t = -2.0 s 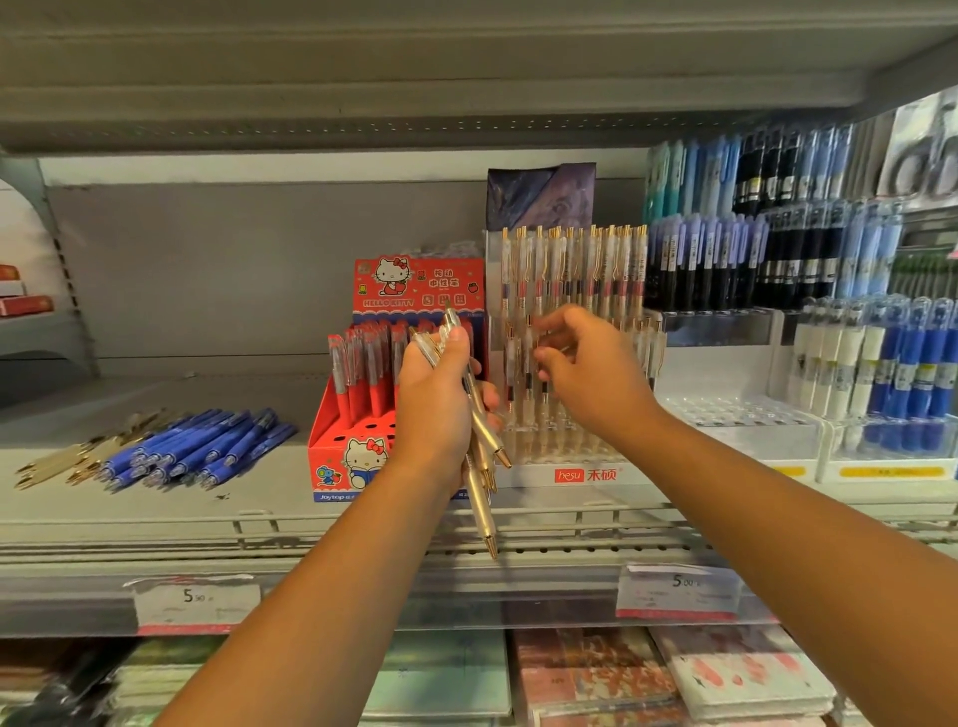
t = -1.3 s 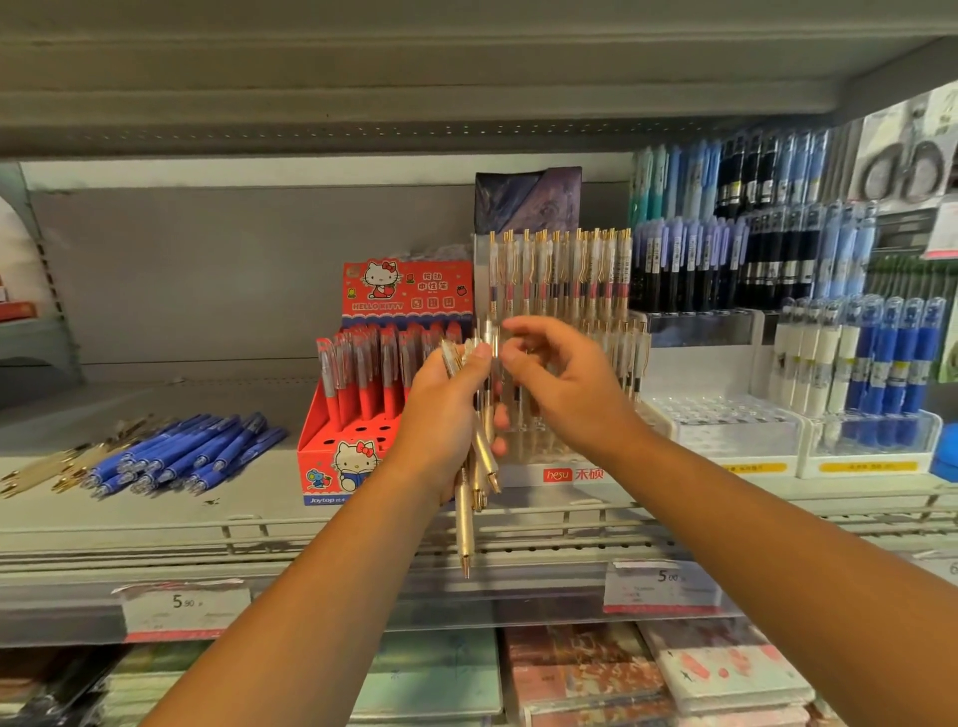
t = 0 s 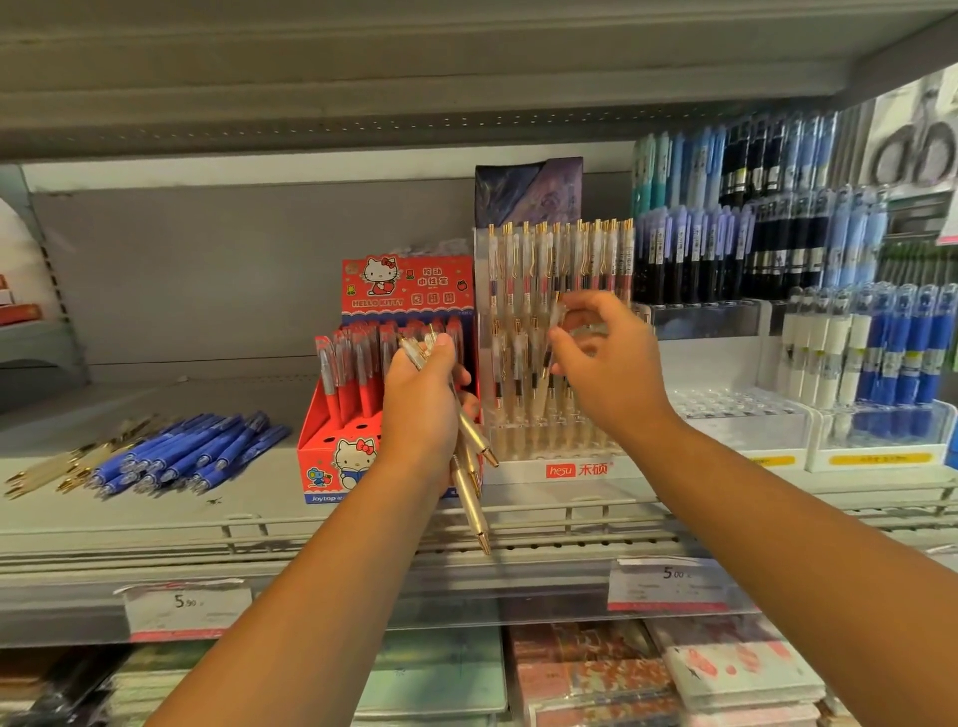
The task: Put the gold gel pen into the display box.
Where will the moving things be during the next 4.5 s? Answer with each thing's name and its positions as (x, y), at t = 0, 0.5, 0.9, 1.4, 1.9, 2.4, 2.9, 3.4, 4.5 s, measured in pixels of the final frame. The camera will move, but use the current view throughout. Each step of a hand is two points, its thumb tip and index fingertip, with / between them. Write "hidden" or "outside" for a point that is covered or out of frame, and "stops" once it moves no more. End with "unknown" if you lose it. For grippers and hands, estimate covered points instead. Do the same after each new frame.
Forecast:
gold gel pen: (548, 357) (538, 383) hidden hidden hidden hidden hidden hidden hidden
gold gel pen: hidden hidden hidden (489, 390) (513, 375) (584, 345) (567, 370) (559, 387) hidden
left hand: (443, 333)/(451, 351) (468, 332)/(475, 345) (484, 331)/(494, 351) (487, 326)/(511, 341) (453, 324)/(469, 344) (451, 329)/(463, 350) (456, 331)/(470, 349) (458, 330)/(468, 358) (416, 309)/(476, 353)
right hand: (554, 325)/(559, 297) (535, 354)/(545, 334) (517, 347)/(510, 325) (489, 368)/(484, 329) (528, 339)/(534, 302) (596, 298)/(622, 272) (560, 324)/(574, 300) (550, 347)/(552, 313) (490, 403)/(474, 334)

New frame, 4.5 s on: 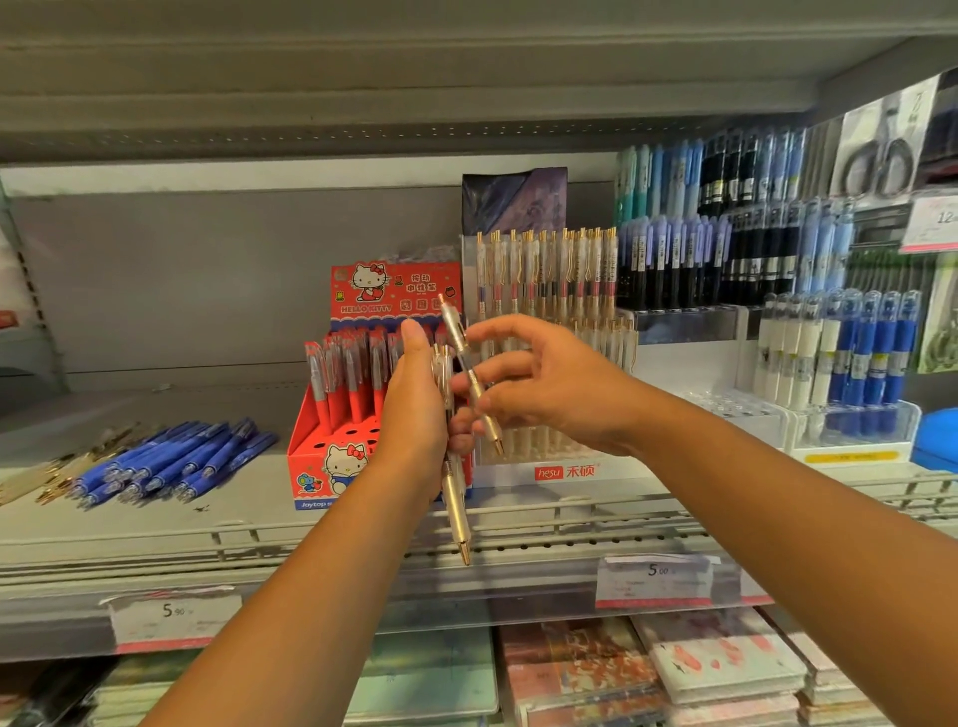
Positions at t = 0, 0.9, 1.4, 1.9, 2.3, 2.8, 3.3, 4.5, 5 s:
bunch of gold gel pens: (452, 457) (460, 451) (474, 443) (468, 454) (462, 448) (460, 447) (469, 442) (500, 416) (510, 411)
gold gel pen: (470, 373) (573, 385) hidden hidden hidden hidden hidden hidden hidden
gold gel pen: hidden hidden (475, 409) (482, 417) (516, 375) (604, 342) (592, 380) hidden hidden
gold gel pen: hidden hidden hidden hidden hidden hidden hidden (574, 341) (632, 326)
left hand: (407, 315)/(466, 358) (454, 374)/(468, 359) (464, 352)/(471, 343) (474, 353)/(485, 339) (438, 354)/(454, 347) (445, 363)/(449, 352) (448, 385)/(459, 356) (464, 336)/(466, 279) (491, 368)/(509, 296)
right hand: (479, 407)/(464, 339) (563, 383)/(561, 336) (550, 336)/(552, 307) (480, 364)/(469, 369) (518, 324)/(517, 308) (607, 296)/(628, 280) (562, 349)/(582, 330) (564, 371)/(567, 344) (608, 356)/(653, 249)

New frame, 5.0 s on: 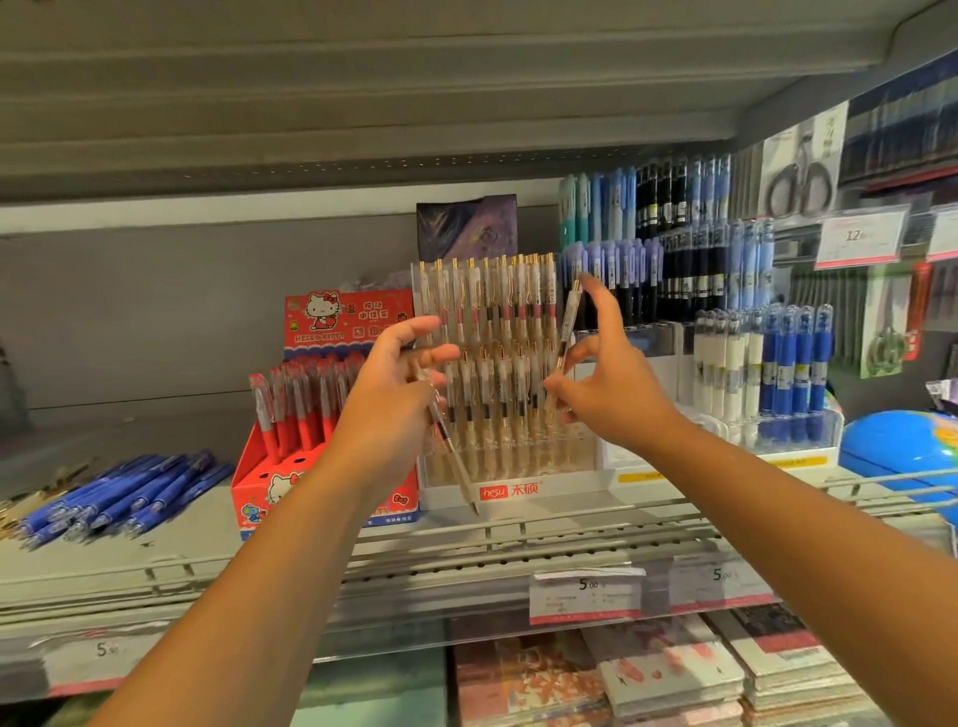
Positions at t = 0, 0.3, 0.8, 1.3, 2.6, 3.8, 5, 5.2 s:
bunch of gold gel pens: (446, 435) (462, 423) (471, 433) (520, 395) hidden hidden hidden hidden
bunch of gold gel pens: (36, 502) (36, 502) (36, 502) (36, 502) hidden hidden outside outside
gold gel pen: (564, 348) (549, 373) (548, 404) hidden hidden hidden hidden hidden
left hand: (428, 394)/(439, 324) (447, 372)/(438, 332) (465, 381)/(465, 345) (529, 328)/(531, 296) (526, 405)/(523, 326) outside (64, 499)/(12, 519) (59, 490)/(27, 505)
right hand: (544, 377)/(578, 275) (533, 387)/(552, 305) (538, 391)/(538, 342) (517, 393)/(537, 365) (550, 406)/(554, 352) outside (40, 505)/(39, 503) (44, 491)/(44, 500)

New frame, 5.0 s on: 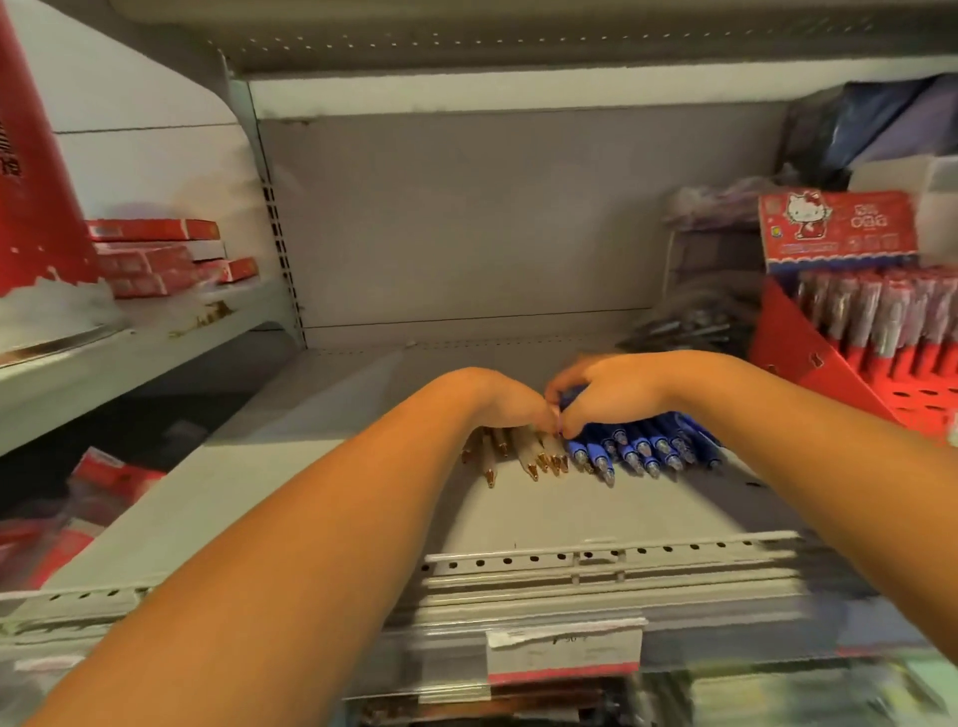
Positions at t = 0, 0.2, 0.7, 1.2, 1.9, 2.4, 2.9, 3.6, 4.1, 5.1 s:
bunch of gold gel pens: (516, 447) (520, 448) (510, 446) (483, 445) (477, 399) (617, 301) outside outside outside outside
gold gel pen: hidden hidden (563, 447) (548, 439) (571, 357) (759, 312) outside outside outside outside
left hand: (552, 428)/(519, 448) (545, 418)/(523, 434) (547, 433)/(530, 462) (506, 428)/(502, 439) (483, 398)/(488, 411) (653, 308)/(645, 292) outside outside outside outside
right hand: (561, 435)/(552, 432) (557, 419)/(553, 429) (570, 425)/(578, 425) (526, 432)/(574, 422) (575, 372)/(589, 377) (738, 327)/(719, 278) outside outside outside outside

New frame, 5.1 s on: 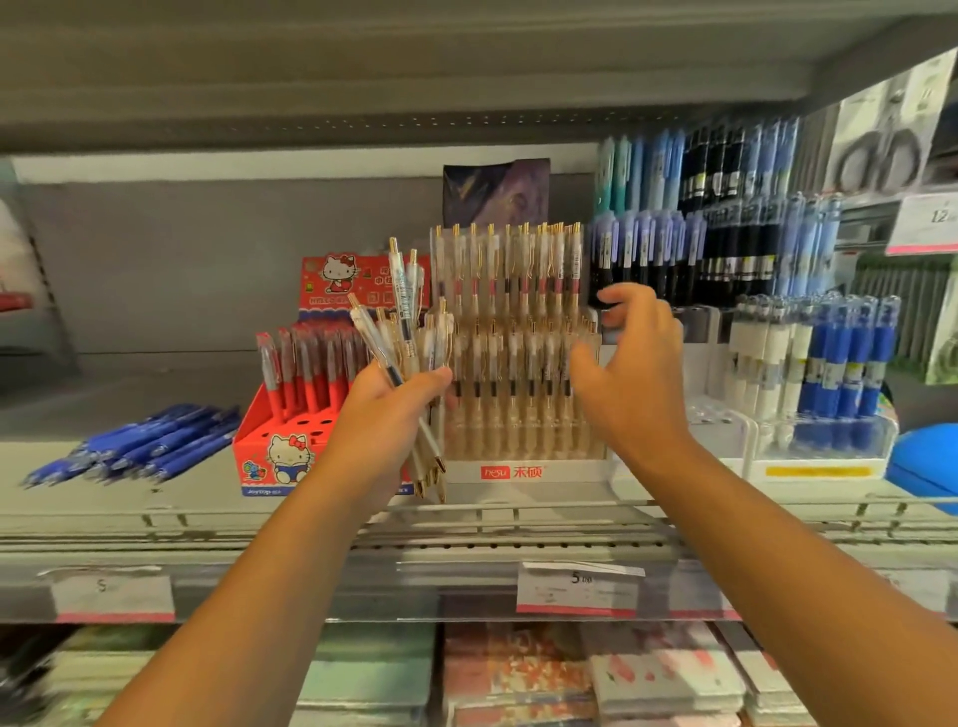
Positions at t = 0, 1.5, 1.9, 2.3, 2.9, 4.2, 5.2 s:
bunch of gold gel pens: (410, 375) (369, 374) (377, 376) (385, 376) (364, 368) (374, 372) (385, 380)
gold gel pen: hidden hidden (411, 346) (432, 360) (476, 350) hidden hidden
gold gel pen: hidden hidden hidden hidden hidden (419, 422) (480, 362)
left hand: (448, 361)/(430, 364) (405, 366)/(409, 354) (403, 364)/(414, 354) (417, 368)/(428, 345) (396, 351)/(387, 344) (409, 359)/(411, 339) (422, 368)/(429, 359)
right hand: (576, 340)/(594, 299) (419, 366)/(432, 341) (445, 339)/(440, 313) (426, 342)/(432, 318) (482, 319)/(488, 278) (413, 386)/(419, 346) (478, 334)/(493, 297)

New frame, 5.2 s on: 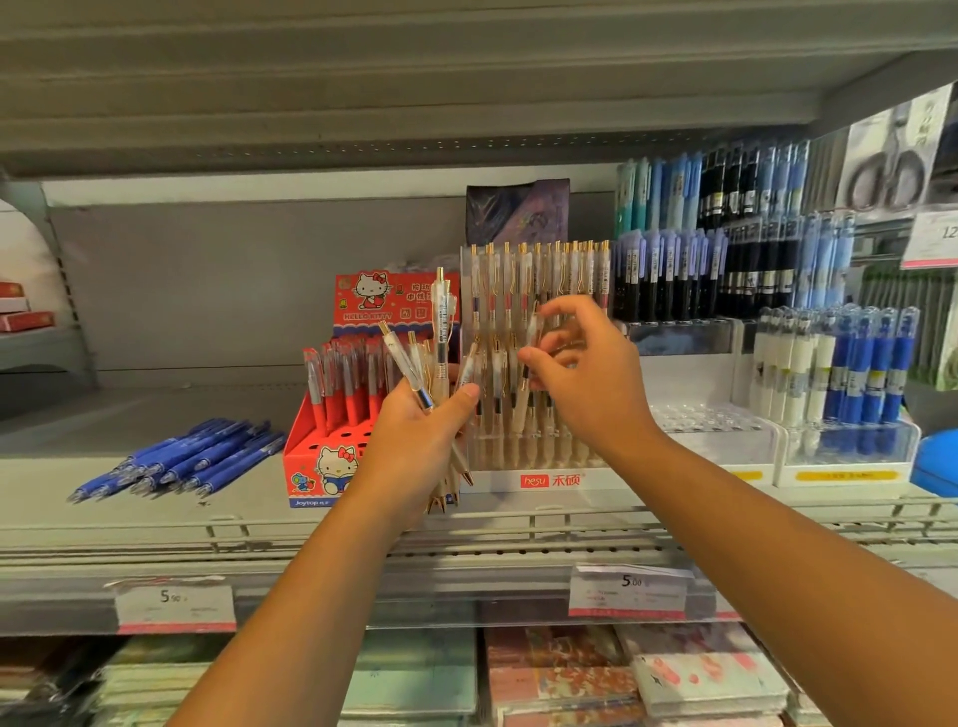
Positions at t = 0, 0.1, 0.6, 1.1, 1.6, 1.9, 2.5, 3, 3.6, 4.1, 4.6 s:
bunch of gold gel pens: (436, 393) (436, 391) (436, 393) (438, 394) (444, 398) (422, 392) (449, 398) (463, 407) (465, 411) (452, 413) (453, 413)
gold gel pen: (525, 375) (519, 391) (514, 395) (515, 400) hidden hidden hidden hidden hidden hidden hidden
gold gel pen: hidden hidden hidden hidden (477, 409) (498, 396) (545, 366) (535, 402) hidden hidden hidden
gold gel pen: hidden hidden hidden hidden hidden hidden hidden hidden (493, 367) (541, 368) (574, 368)
left hand: (470, 381)/(477, 372) (470, 382)/(474, 374) (469, 383)/(470, 377) (472, 384)/(473, 378) (483, 385)/(490, 377) (466, 386)/(458, 386) (477, 370)/(471, 400) (496, 392)/(496, 393) (506, 397)/(508, 402) (485, 383)/(489, 399) (481, 381)/(489, 399)
right hand: (521, 348)/(538, 312) (512, 367)/(524, 332) (506, 377)/(523, 345) (514, 372)/(514, 346) (494, 379)/(498, 359) (524, 363)/(524, 343) (556, 321)/(554, 295) (537, 361)/(536, 347) (500, 326)/(513, 308) (559, 318)/(575, 309) (570, 319)/(592, 308)

